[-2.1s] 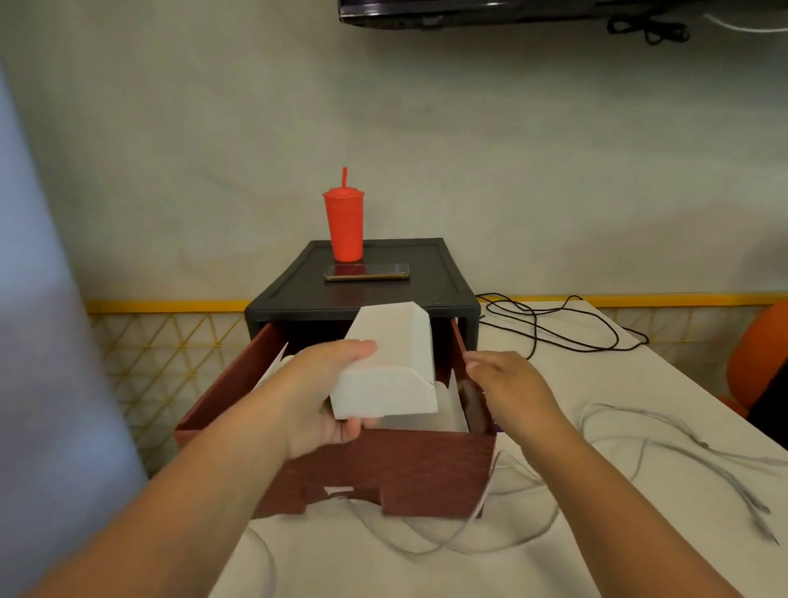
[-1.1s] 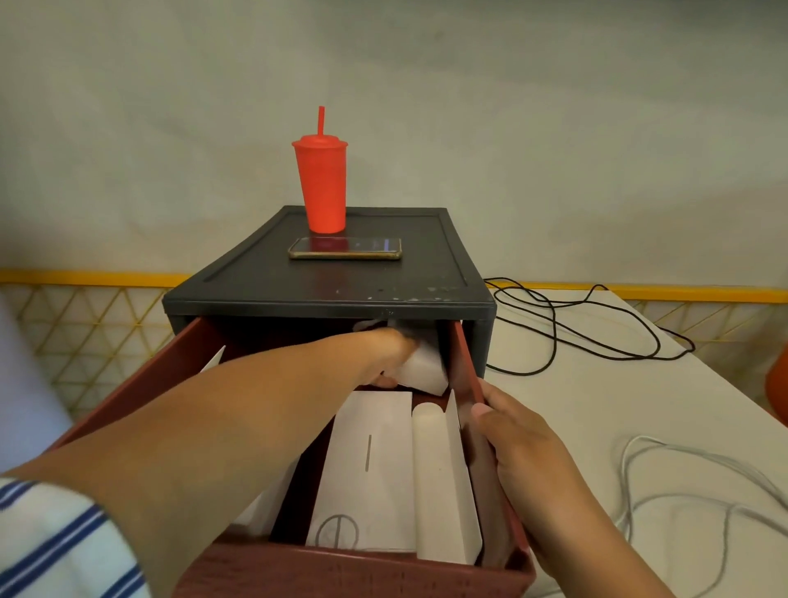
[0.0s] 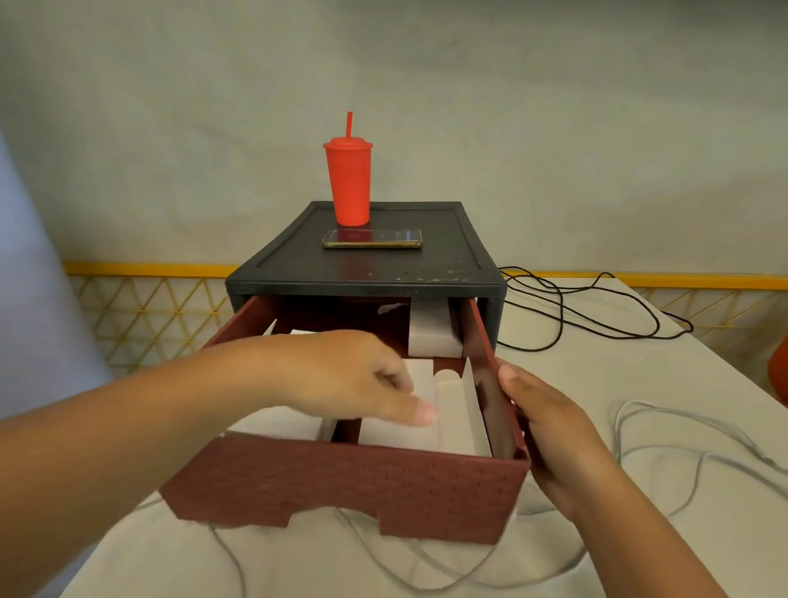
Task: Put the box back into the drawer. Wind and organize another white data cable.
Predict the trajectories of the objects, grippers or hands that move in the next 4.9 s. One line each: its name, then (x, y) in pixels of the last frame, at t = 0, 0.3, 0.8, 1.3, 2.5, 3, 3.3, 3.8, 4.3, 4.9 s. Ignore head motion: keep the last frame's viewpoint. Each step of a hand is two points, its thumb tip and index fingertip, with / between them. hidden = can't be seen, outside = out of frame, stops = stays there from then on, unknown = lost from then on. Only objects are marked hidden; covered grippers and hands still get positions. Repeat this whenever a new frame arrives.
red-brown plastic drawer: (339, 459) (333, 466) (333, 428) (347, 379) stops
white data cable with red-marked tag: (492, 555) (492, 555) (492, 555) (492, 555) (496, 401) (407, 493) outside (455, 442) (385, 296) (427, 370)
left hand: (446, 414)/(425, 393) (314, 466)/(331, 455) (320, 401)/(322, 409) (329, 352)/(332, 355) (253, 451)/(246, 501) (369, 567)/(358, 557) (433, 573)/(421, 579) (400, 456)/(420, 493) (244, 307)/(252, 325) (321, 415)/(340, 439)
right hand: (495, 371)/(473, 363) (492, 420)/(477, 395) (478, 479)/(484, 420) (425, 566)/(420, 508) (722, 401)/(697, 416) outside/(430, 575) outside (572, 511)/(574, 513) (643, 400)/(646, 411) (753, 330)/(730, 324)

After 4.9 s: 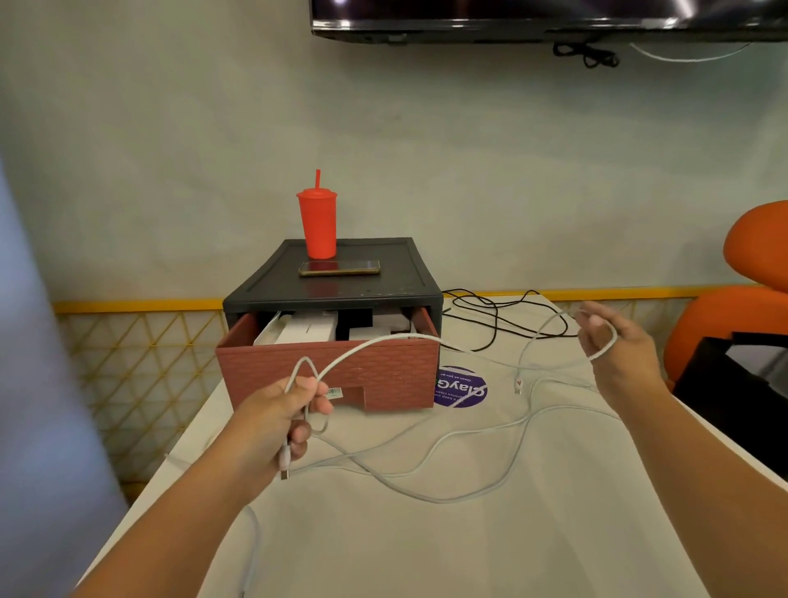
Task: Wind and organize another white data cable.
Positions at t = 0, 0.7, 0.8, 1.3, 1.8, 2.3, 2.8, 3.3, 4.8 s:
white data cable with red-marked tag: (382, 340) (387, 410) (398, 416) (378, 468) (381, 482) (335, 441) (368, 459) (409, 499) (394, 494)
left hand: (313, 377)/(327, 391) (347, 413)/(359, 424) (359, 428)/(370, 439) (376, 477)/(389, 481) (353, 477)/(382, 492) (300, 408)/(319, 387) (372, 442)/(397, 432) (389, 458)/(418, 483) (393, 436)/(402, 508)
right hand: (576, 307)/(574, 308) (606, 427)/(595, 412) (610, 429)/(595, 402) (491, 488)/(432, 429) (372, 488)/(372, 449) (369, 474)/(338, 469) (369, 494)/(359, 478) (407, 442)/(398, 479) (379, 492)/(394, 458)

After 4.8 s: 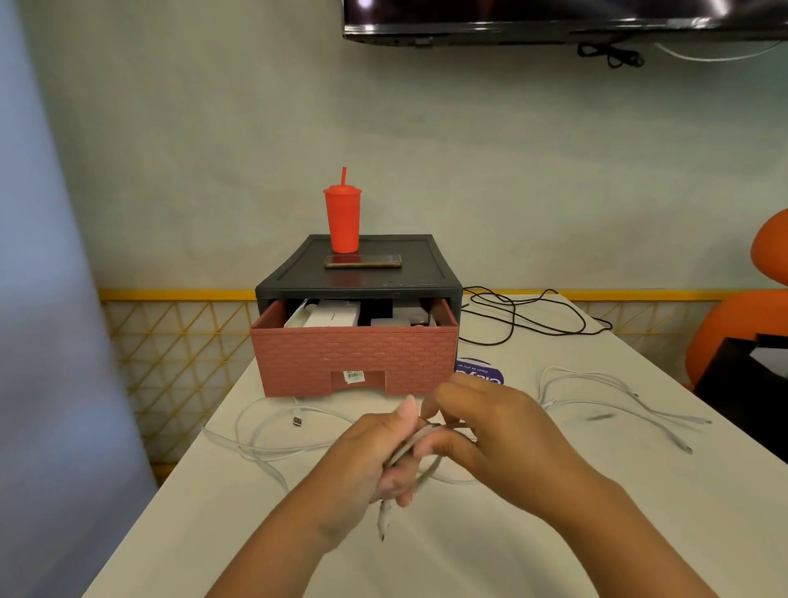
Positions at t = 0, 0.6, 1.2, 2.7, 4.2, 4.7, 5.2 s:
white data cable with red-marked tag: (419, 454) (451, 427) (456, 403) (430, 435) (411, 420) (369, 394) (413, 442)
left hand: (422, 394)/(427, 463) (444, 468)/(423, 432) (433, 425)/(456, 421) (406, 375)/(445, 411) (398, 401)/(440, 386) (365, 363)/(381, 331) (421, 501)/(438, 464)
right hand: (408, 444)/(420, 421) (466, 376)/(471, 403) (475, 352)/(475, 398) (441, 366)/(446, 409) (435, 400)/(413, 381) (399, 469)/(392, 472) (420, 460)/(428, 475)

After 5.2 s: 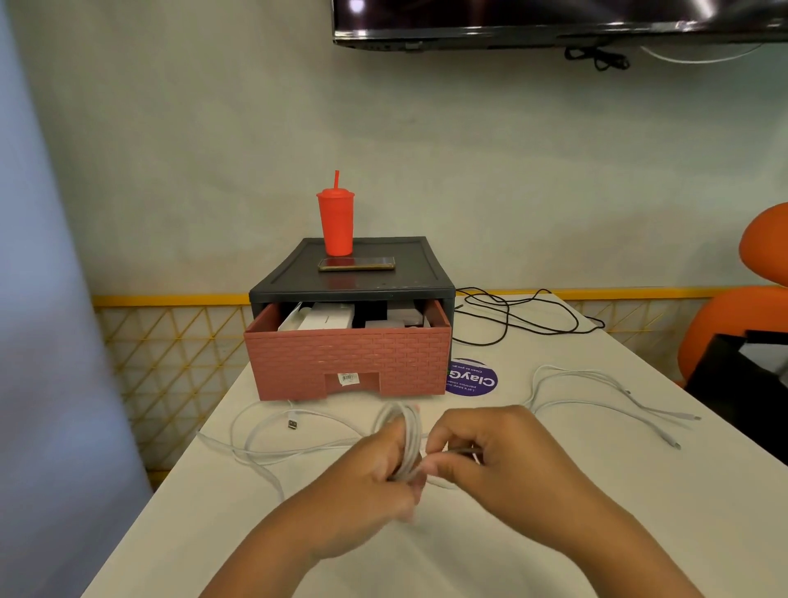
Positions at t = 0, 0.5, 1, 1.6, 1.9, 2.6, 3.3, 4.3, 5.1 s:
white data cable with red-marked tag: (404, 441) (416, 464) (410, 465) (403, 443) (385, 444) (389, 430) (410, 436) (524, 489) (555, 507)
left hand: (412, 499)/(429, 463) (410, 417)/(404, 468) (400, 400)/(387, 456) (389, 391)/(382, 434) (388, 396)/(389, 436) (358, 366)/(381, 396) (377, 387)/(387, 426) (505, 451)/(511, 459) (572, 508)/(549, 448)
right hand: (410, 459)/(418, 473) (447, 407)/(429, 408) (424, 412)/(421, 394) (401, 449)/(404, 426) (424, 452)/(417, 418) (419, 457)/(395, 419) (419, 447)/(407, 425) (549, 478)/(537, 456) (575, 457)/(553, 456)

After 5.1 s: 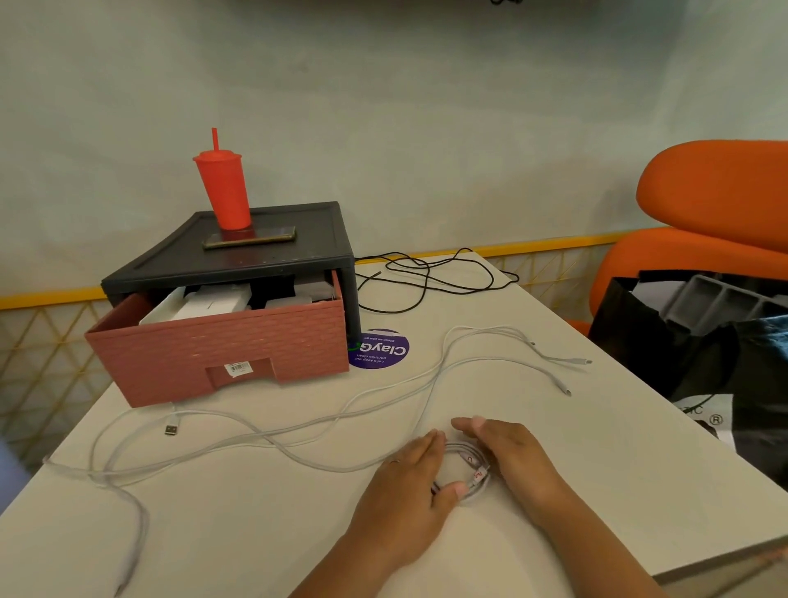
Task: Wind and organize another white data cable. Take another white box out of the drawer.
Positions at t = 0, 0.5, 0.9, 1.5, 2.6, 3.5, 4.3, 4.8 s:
red-brown plastic drawer: (225, 339) (225, 339) (225, 339) (225, 339) (222, 359) (140, 413) stops
white cardboard box with open flap: (206, 302) (206, 302) (206, 302) (206, 302) (206, 302) (206, 302) (193, 341) (237, 272)
left hand: (463, 474)/(445, 414) (471, 486)/(441, 410) (450, 480)/(429, 419) (192, 357)/(221, 362) (178, 370)/(224, 382) (99, 404)/(89, 414) (58, 339)/(68, 339) (29, 212)/(47, 221)
right hand: (468, 421)/(448, 422) (491, 409)/(453, 414) (489, 406)/(452, 414) (363, 315)/(367, 307) (310, 268)/(323, 255) (240, 279)/(253, 258) (211, 306)/(218, 284) (265, 229)/(268, 195)

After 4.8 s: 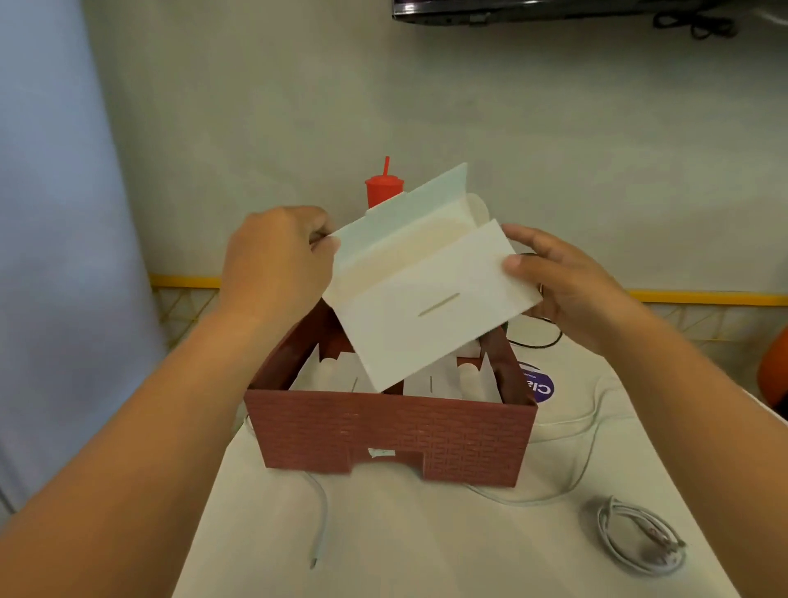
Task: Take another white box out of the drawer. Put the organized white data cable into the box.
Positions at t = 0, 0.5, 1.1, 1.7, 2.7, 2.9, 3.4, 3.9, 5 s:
red-brown plastic drawer: (390, 413) (390, 413) (390, 413) (386, 406) (396, 345) (397, 341) (401, 347) stops
white cardboard box with open flap: (425, 290) (465, 473) (444, 548) (447, 558) (447, 558) (447, 558) (446, 578) (448, 552) (453, 502)
left hand: (329, 229)/(334, 236) (424, 449)/(398, 401) (390, 511)/(364, 472) (353, 425)/(311, 396) (335, 361)/(312, 350) (353, 375)/(331, 352) (386, 523)/(382, 477) (421, 541)/(374, 452) (418, 545)/(368, 435)
right hand: (499, 261)/(490, 227) (552, 479)/(533, 437) (531, 568)/(529, 579) (508, 402)/(512, 389) (489, 340)/(494, 338) (487, 342)/(490, 338) (538, 498)/(536, 469) (512, 549)/(509, 492) (657, 527)/(657, 536)

